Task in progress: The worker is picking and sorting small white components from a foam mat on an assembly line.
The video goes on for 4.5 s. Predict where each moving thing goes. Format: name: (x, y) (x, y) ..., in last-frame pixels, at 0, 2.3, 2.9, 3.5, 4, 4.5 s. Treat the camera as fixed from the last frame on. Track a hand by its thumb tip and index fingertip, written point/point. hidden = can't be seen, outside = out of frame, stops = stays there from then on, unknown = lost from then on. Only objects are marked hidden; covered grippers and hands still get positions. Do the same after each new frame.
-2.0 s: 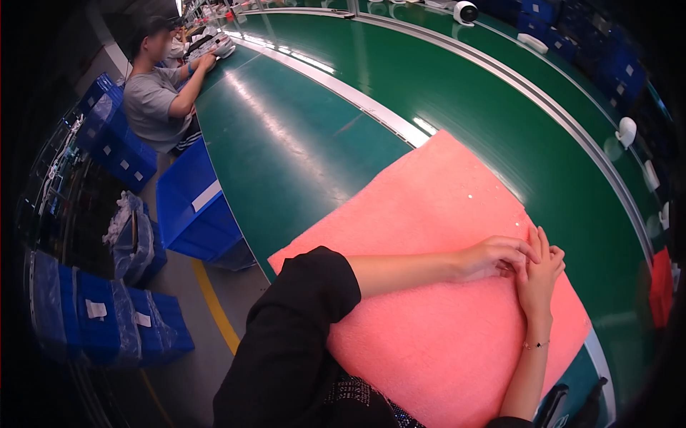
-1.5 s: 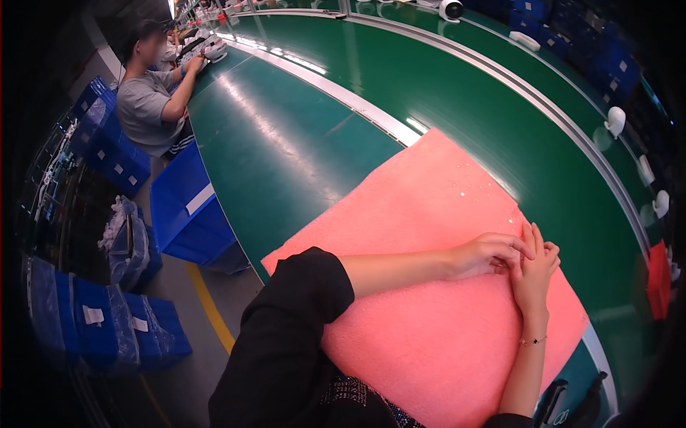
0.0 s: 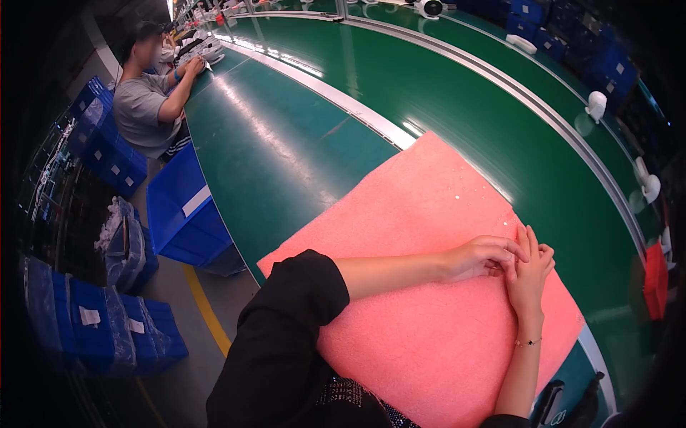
right hand: (508, 258)/(521, 230) (505, 259)/(521, 230) (498, 267)/(503, 248) stops

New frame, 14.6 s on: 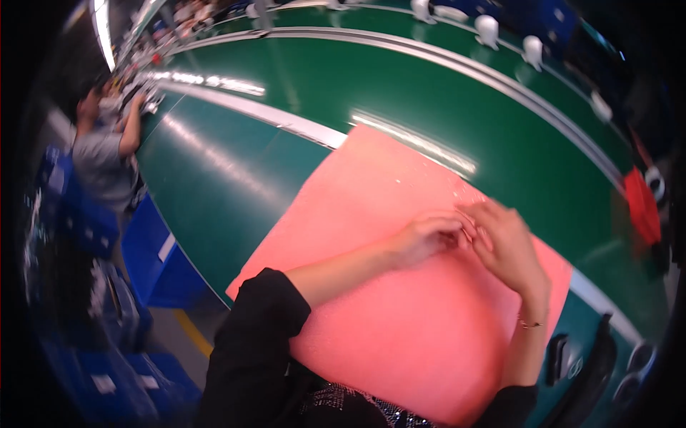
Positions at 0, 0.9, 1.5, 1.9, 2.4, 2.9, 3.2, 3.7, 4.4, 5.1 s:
left hand: (454, 224)/(471, 226) (451, 222)/(470, 221) (455, 221)/(473, 227) (433, 183)/(465, 191) (444, 212)/(466, 202) (446, 217)/(466, 212) (450, 218)/(468, 216) (454, 225)/(470, 225) (460, 248)/(470, 243) (469, 328)/(478, 322)
right hand: (473, 240)/(463, 215) (527, 270)/(517, 228) (484, 222)/(483, 221) (511, 211)/(476, 200) (509, 208)/(463, 200) (447, 224)/(430, 230) (419, 254)/(414, 251) (418, 259)/(417, 254) (409, 262)/(411, 257) (403, 263)/(412, 259)

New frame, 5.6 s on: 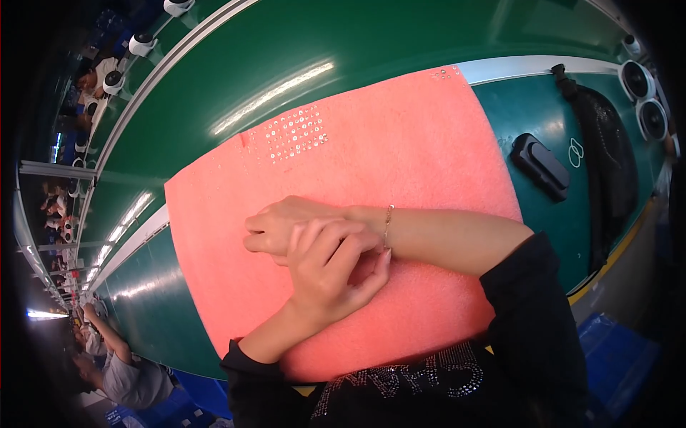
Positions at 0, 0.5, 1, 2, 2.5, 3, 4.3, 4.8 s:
left hand: (375, 254)/(372, 247) (371, 252)/(367, 243) (371, 255)/(367, 247) (373, 260)/(383, 221) (385, 252)/(393, 217) (422, 300)/(432, 281) (388, 247)/(390, 237) (417, 251)/(417, 241)
right hand: (282, 245)/(283, 238) (282, 249)/(282, 239) (283, 248)/(284, 238) (290, 249)/(290, 238) (290, 254)/(279, 245) (324, 310)/(306, 302) (316, 292)/(315, 288) (295, 370)/(278, 386)

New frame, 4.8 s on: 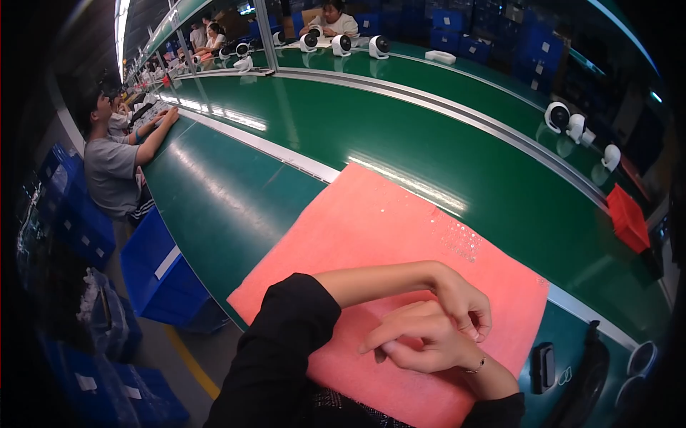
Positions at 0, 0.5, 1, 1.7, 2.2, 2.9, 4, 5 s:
left hand: (468, 348)/(466, 346) (467, 351)/(466, 349) (458, 368)/(460, 365) (522, 301)/(522, 290) (525, 316)/(529, 307) (526, 316)/(521, 314) (539, 331)/(535, 325) (528, 335)/(533, 327)
right hand: (379, 348)/(362, 348) (375, 339)/(358, 337) (351, 346)/(345, 342) (551, 232)/(550, 231) (569, 233)/(570, 233) (567, 229)/(563, 229) (536, 248)/(526, 252) (589, 251)/(586, 250)

